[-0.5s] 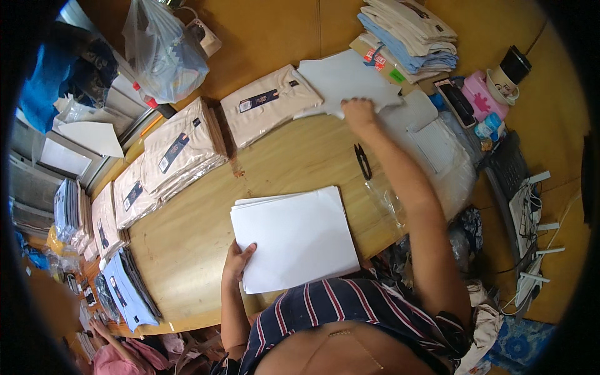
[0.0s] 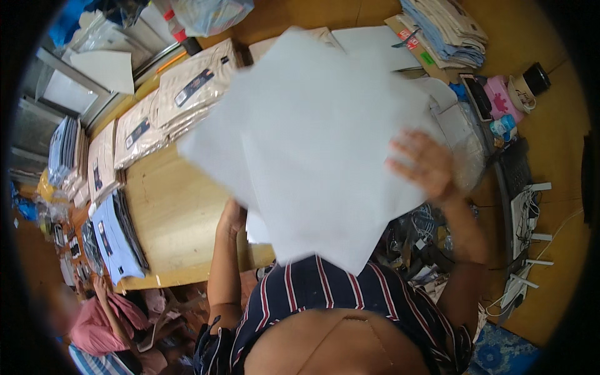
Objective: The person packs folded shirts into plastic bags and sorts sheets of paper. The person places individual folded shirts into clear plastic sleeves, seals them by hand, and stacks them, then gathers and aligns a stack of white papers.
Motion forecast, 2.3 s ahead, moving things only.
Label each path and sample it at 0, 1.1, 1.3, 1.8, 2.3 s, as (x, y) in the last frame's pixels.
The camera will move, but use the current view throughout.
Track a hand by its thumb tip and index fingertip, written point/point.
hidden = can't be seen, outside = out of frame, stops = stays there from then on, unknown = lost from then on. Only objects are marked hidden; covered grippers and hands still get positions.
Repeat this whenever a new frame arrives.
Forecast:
stack of white paper: (259, 230) (277, 235) (278, 235) (278, 237) (274, 233)
bunch of loose white paper sheets: (314, 150) (316, 184) (327, 169) (323, 172) (320, 191)
left hand: (235, 180)/(257, 182) (265, 207)/(254, 191) (264, 207)/(254, 191) (261, 205)/(251, 188) (250, 231)/(252, 202)
right hand: (406, 169)/(392, 158) (348, 167)/(353, 147) (369, 133)/(365, 118) (363, 141)/(358, 126) (342, 161)/(325, 142)

